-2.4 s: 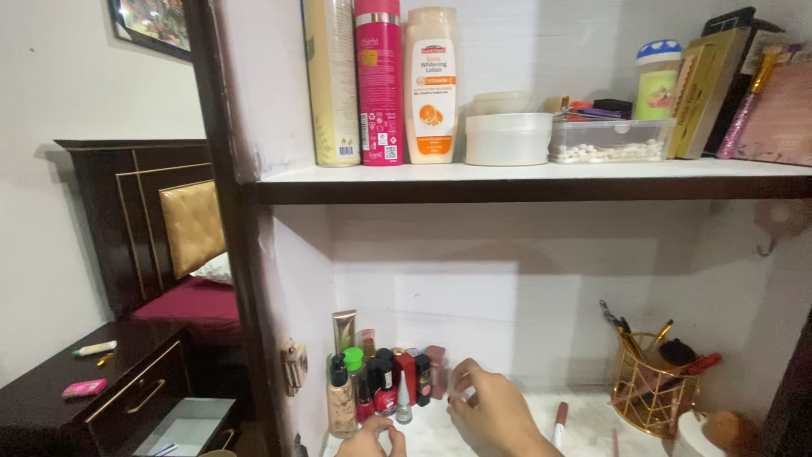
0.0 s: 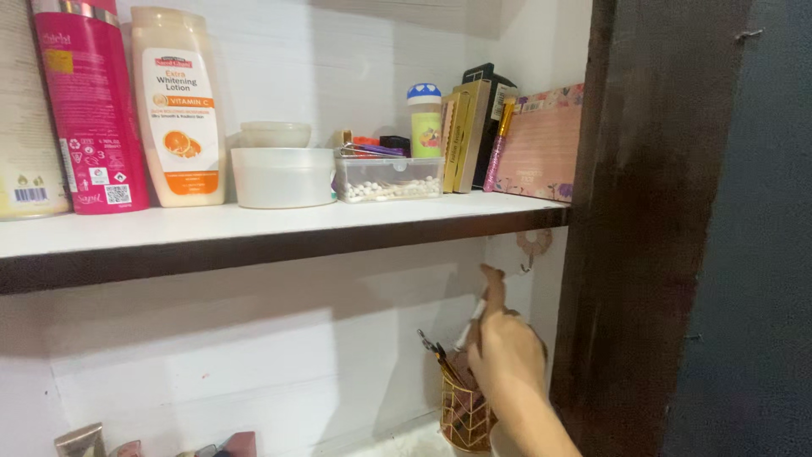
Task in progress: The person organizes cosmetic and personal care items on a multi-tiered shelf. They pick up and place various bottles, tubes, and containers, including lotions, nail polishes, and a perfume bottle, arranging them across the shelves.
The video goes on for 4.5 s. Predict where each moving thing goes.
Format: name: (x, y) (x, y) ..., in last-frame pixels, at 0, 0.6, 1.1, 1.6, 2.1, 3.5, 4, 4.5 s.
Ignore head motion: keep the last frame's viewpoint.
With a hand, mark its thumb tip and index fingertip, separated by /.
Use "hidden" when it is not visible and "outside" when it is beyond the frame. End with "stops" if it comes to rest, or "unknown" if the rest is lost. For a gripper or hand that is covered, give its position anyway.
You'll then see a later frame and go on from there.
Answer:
white lip pencil with mauve cap: (473, 320) (464, 366) (451, 378) stops
thin makeup brush with gold tip: hidden hidden hidden outside (463, 356) stops
right hand: (478, 335)/(498, 268) (473, 364)/(480, 349) outside outside (451, 371)/(445, 366) (440, 454)/(437, 434) outside outside

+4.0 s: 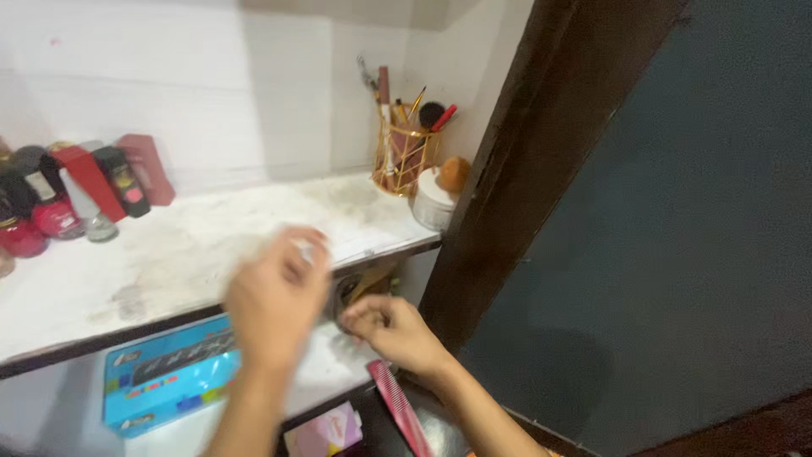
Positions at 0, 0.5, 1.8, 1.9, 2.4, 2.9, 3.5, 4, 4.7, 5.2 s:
pink comb: (398, 409) (400, 388) (373, 319) (371, 302) (358, 284) (361, 282) (364, 285) (366, 290) (367, 295) (381, 289)
left hand: (320, 249)/(320, 245) (346, 404)/(344, 403) (360, 334)/(360, 308) (359, 321)/(357, 292) (316, 333)/(323, 328) (312, 326)/(319, 329) (298, 330)/(312, 341) (289, 333)/(303, 344) (297, 362)/(311, 368) (316, 410)/(303, 410)
right hand: (352, 323)/(347, 323) (409, 431)/(422, 392) (387, 340)/(399, 331) (396, 315)/(405, 312) (373, 266)/(369, 255) (373, 255)/(372, 248) (383, 258)/(384, 254) (380, 278)/(384, 276) (373, 302)/(377, 269) (351, 403)/(367, 373)

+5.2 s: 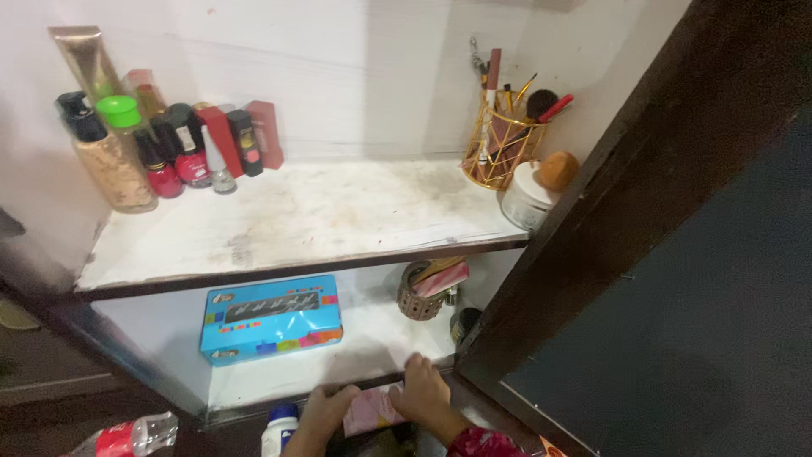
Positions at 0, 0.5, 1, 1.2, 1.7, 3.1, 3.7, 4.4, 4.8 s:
pink Medora talc tin: (373, 409) (375, 398) (387, 376) (378, 368) (369, 280) hidden hidden hidden hidden
left hand: (356, 384)/(343, 381) (361, 379)/(369, 383) (359, 373)/(358, 380) (366, 388)/(369, 388) (335, 312)/(312, 264) unknown
right hand: (391, 386)/(411, 361) (390, 398)/(393, 403) (405, 375)/(424, 363) (394, 361)/(406, 330) (401, 281)/(397, 190) unknown

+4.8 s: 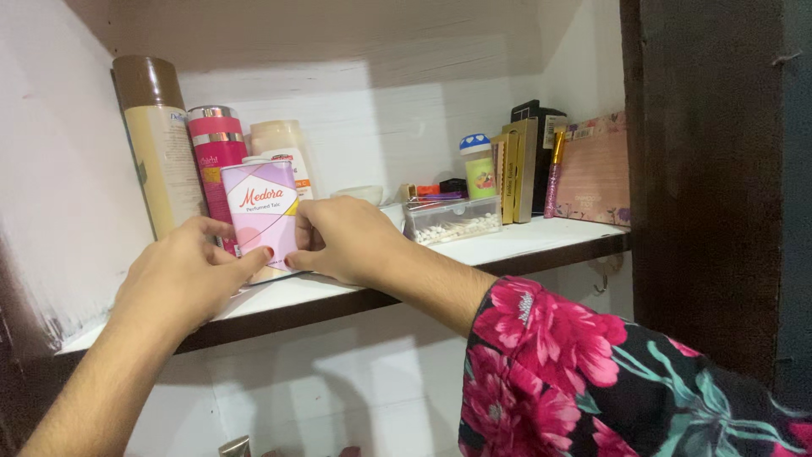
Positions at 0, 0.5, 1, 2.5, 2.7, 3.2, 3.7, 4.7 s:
pink Medora talc tin: (263, 216) (261, 221) (263, 224) (264, 192) stops
left hand: (266, 263)/(223, 241) (260, 274)/(214, 238) (258, 275)/(215, 250) (240, 233)/(226, 236) (222, 247)/(195, 257) outside outside outside
right hand: (296, 266)/(312, 248) (304, 268)/(302, 250) (301, 265)/(296, 253) (299, 244)/(300, 237) (285, 217)/(291, 214) outside outside outside

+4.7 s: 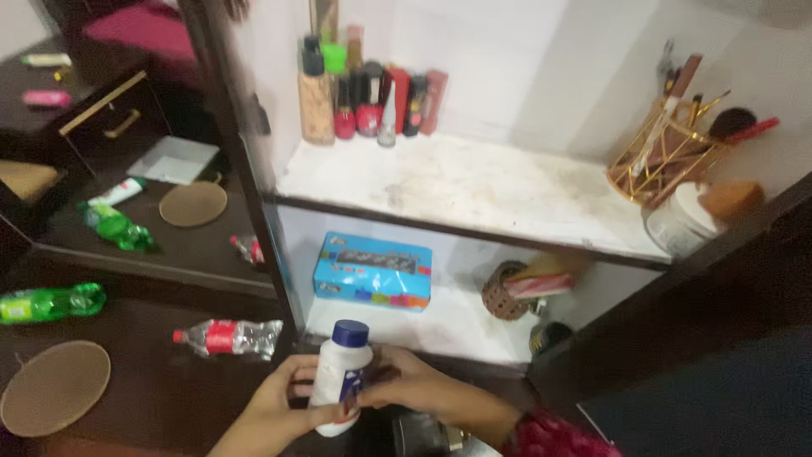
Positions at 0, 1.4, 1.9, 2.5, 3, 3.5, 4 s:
white powder bottle with blue cap: (340, 378) outside outside outside outside stops

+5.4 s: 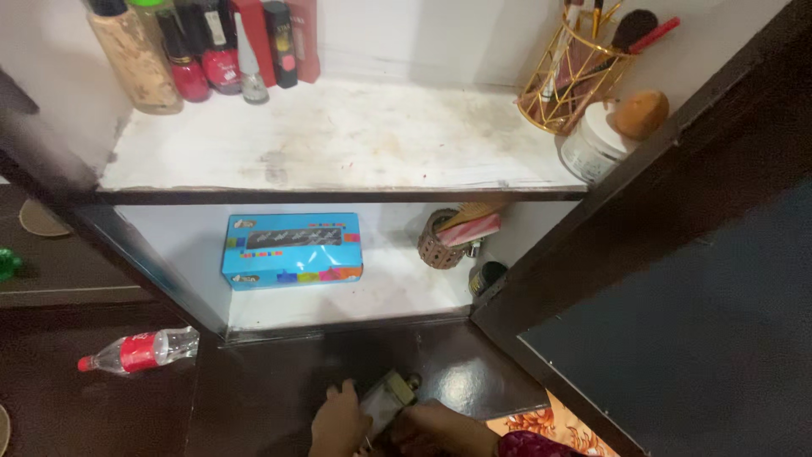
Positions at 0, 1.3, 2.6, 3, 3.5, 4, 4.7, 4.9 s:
glass perfume bottle with olive-gold cap: (386, 401) (387, 160) hidden hidden hidden hidden hidden hidden
left hand: (363, 419)/(347, 387) (334, 221)/(319, 184) unknown
right hand: (401, 416)/(397, 432) (397, 195)/(410, 144) unknown

